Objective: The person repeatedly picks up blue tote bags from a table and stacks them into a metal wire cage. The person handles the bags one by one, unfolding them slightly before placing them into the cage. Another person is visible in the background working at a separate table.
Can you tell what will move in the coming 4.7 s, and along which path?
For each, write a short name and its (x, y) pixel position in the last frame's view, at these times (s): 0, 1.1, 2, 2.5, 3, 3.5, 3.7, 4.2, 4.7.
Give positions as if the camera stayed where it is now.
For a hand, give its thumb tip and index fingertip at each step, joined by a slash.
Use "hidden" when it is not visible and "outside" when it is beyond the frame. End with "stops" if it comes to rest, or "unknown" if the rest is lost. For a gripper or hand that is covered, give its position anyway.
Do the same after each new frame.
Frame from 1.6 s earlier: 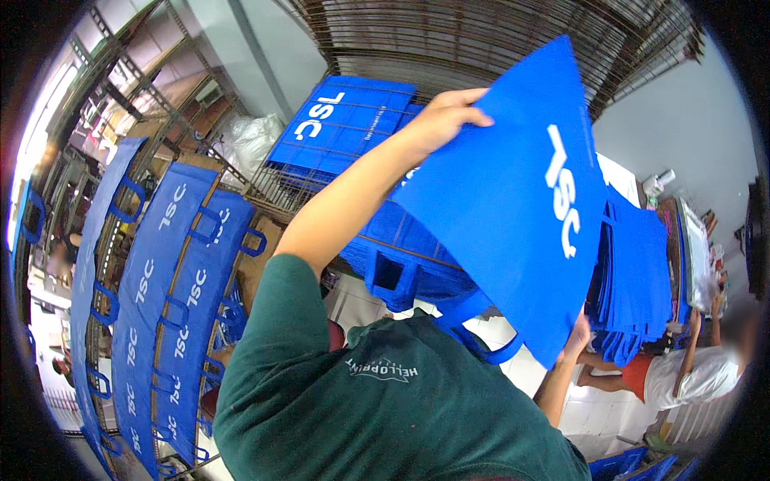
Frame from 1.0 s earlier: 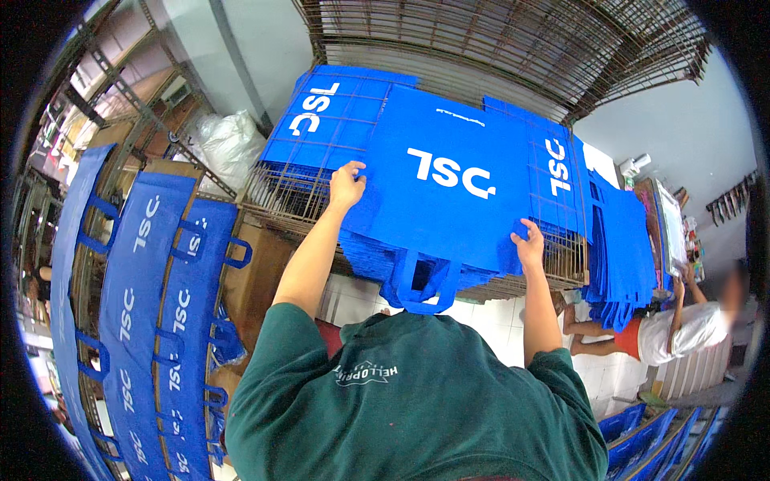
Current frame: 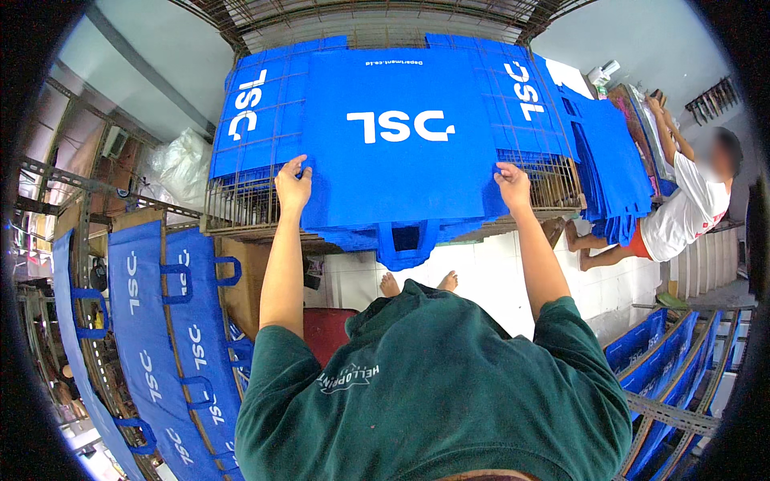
blue DSL tote bag: hidden hidden (651, 151) (624, 169) (673, 243) (662, 320) (650, 289) (564, 110) (501, 92)
left hand: (308, 169)/(303, 157) (319, 298)/(306, 301) (402, 310)/(392, 305) (437, 301)/(428, 295) (568, 227)/(571, 255) (603, 254)/(610, 254) (621, 203)/(630, 193) (508, 100)/(501, 64) (440, 109)/(435, 102)
right hand: (495, 175)/(498, 165) (527, 279)/(529, 274) (647, 236)/(628, 221) (629, 226)/(631, 222) (708, 271)/(712, 263) (707, 384)/(715, 371) (713, 347)/(720, 331) (659, 156)/(656, 131) (575, 130)/(576, 114)

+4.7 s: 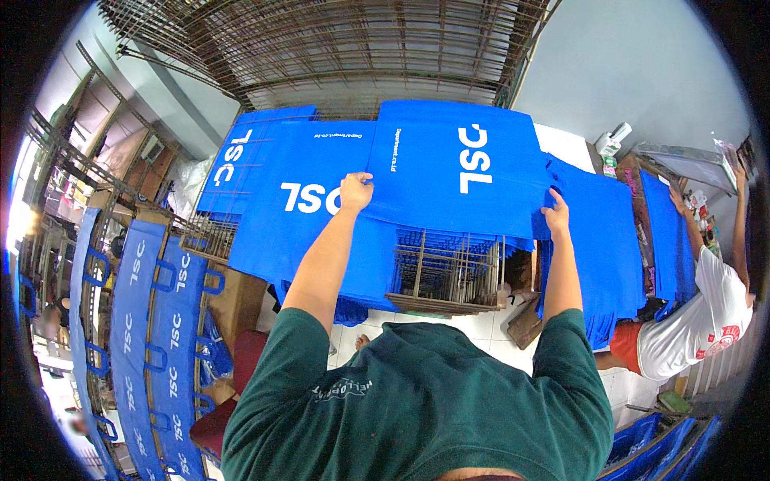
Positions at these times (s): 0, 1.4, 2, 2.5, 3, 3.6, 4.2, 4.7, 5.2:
blue DSL tote bag: hidden hidden hidden hidden hidden hidden (670, 234) (670, 234) (626, 247)
left hand: (370, 184)/(370, 177) (287, 326)/(283, 319) (312, 373)/(304, 372) (309, 347)/(303, 341) (304, 386)/(301, 386) (307, 364)/(304, 362) (315, 339)/(313, 335) (346, 351)/(342, 342) (316, 373)/(308, 372)
right hand: (542, 211)/(550, 191) (545, 215)/(548, 203) (548, 217)/(557, 213) (484, 220)/(495, 208) (439, 249)/(449, 235) (468, 292)/(487, 275) (452, 314)/(470, 294) (589, 328)/(584, 314) (609, 297)/(608, 301)

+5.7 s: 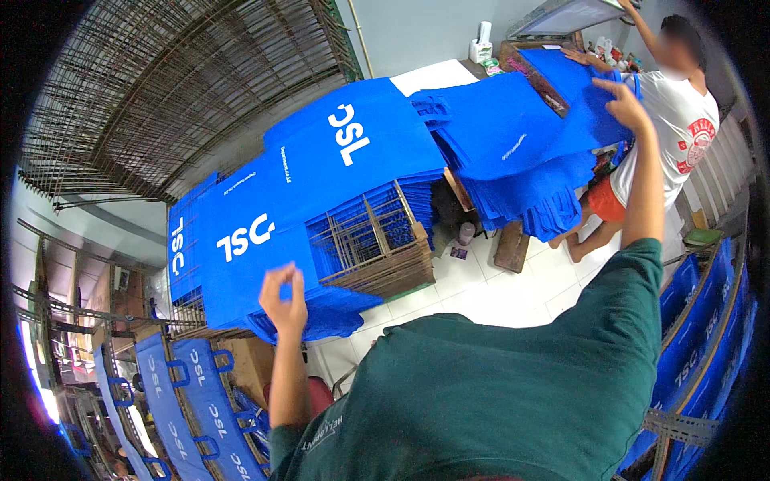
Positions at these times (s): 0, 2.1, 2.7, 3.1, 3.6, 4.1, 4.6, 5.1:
blue DSL tote bag: (547, 142) (197, 171) (139, 243) (134, 233) (183, 247) stops
left hand: (299, 276)/(295, 269) (32, 255)/(36, 243) (84, 273)/(89, 277) (93, 272)/(96, 264) (160, 288)/(158, 283) (161, 292)/(159, 288) (161, 288)/(157, 286) (135, 238)/(130, 237)
right hand: (609, 109)/(591, 82) (304, 181)/(299, 152) (143, 173)/(143, 168) (150, 204)/(147, 174) (221, 257)/(220, 243) (223, 266)/(222, 260) (222, 268)/(222, 264) (326, 222)/(329, 219)

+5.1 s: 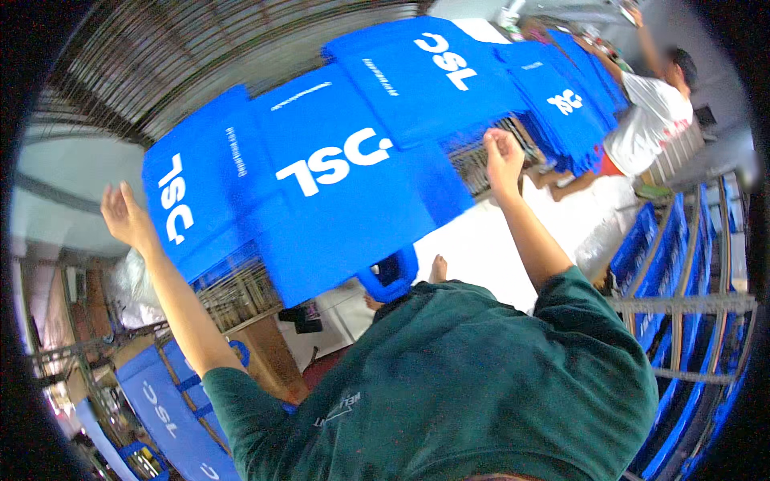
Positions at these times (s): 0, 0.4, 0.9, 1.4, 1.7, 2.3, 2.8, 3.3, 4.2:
blue DSL tote bag: (553, 94) (553, 94) (541, 94) (551, 96) (550, 102) (553, 105) (645, 125) (511, 23) (342, 156)
hinged metal wire rack tray: hidden outside outside (339, 9) (353, 134) (321, 149) stops
hinged metal wire rack tray: hidden hidden hidden hidden hidden hidden outside (250, 7) (237, 36)
left hand: (126, 185)/(114, 188) outside unknown
right hand: (487, 137)/(488, 134) (568, 156)/(563, 157) (556, 153)/(554, 158) (572, 145)/(572, 143) (571, 152)/(565, 146) (602, 130)/(593, 127) (701, 117)/(695, 105) unknown

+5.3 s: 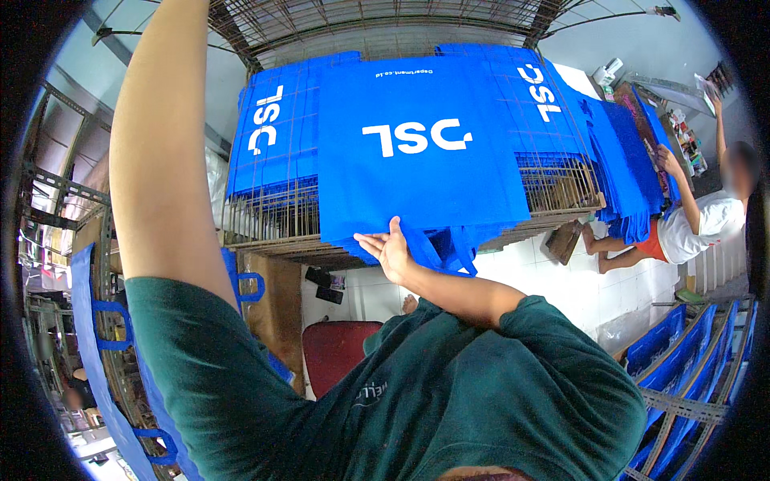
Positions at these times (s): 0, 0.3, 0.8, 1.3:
blue DSL tote bag: (656, 135) (656, 135) (656, 135) (636, 174)
hinged metal wire rack tray: (391, 14) (402, 6) outside outside
right hand: (399, 214)/(366, 233) (393, 224)/(371, 236) (571, 228)/(553, 223) (626, 228)/(617, 230)

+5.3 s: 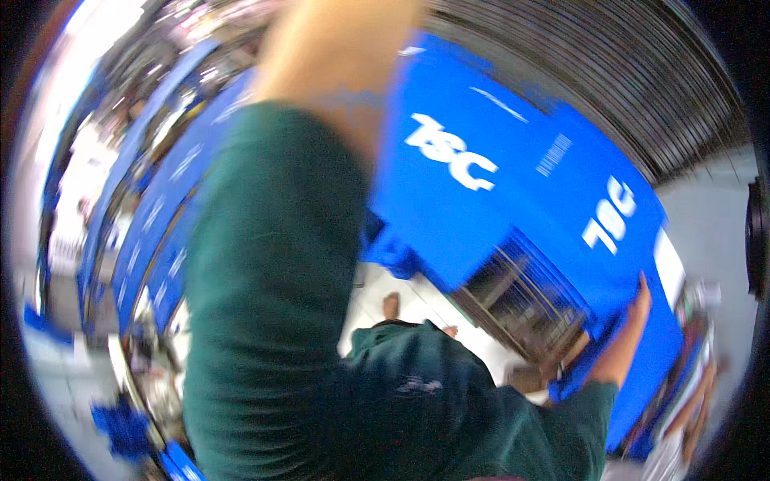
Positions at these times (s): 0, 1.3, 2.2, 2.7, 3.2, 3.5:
blue DSL tote bag: hidden (682, 409) (648, 404) (676, 416) (648, 423) (587, 352)
hinged metal wire rack tray: hidden (574, 41) (595, 25) (608, 65) (532, 28) (476, 9)
right hand: (643, 275)/(638, 270) (631, 364)/(628, 361) (632, 374)/(630, 370) (702, 417)/(701, 422) unknown

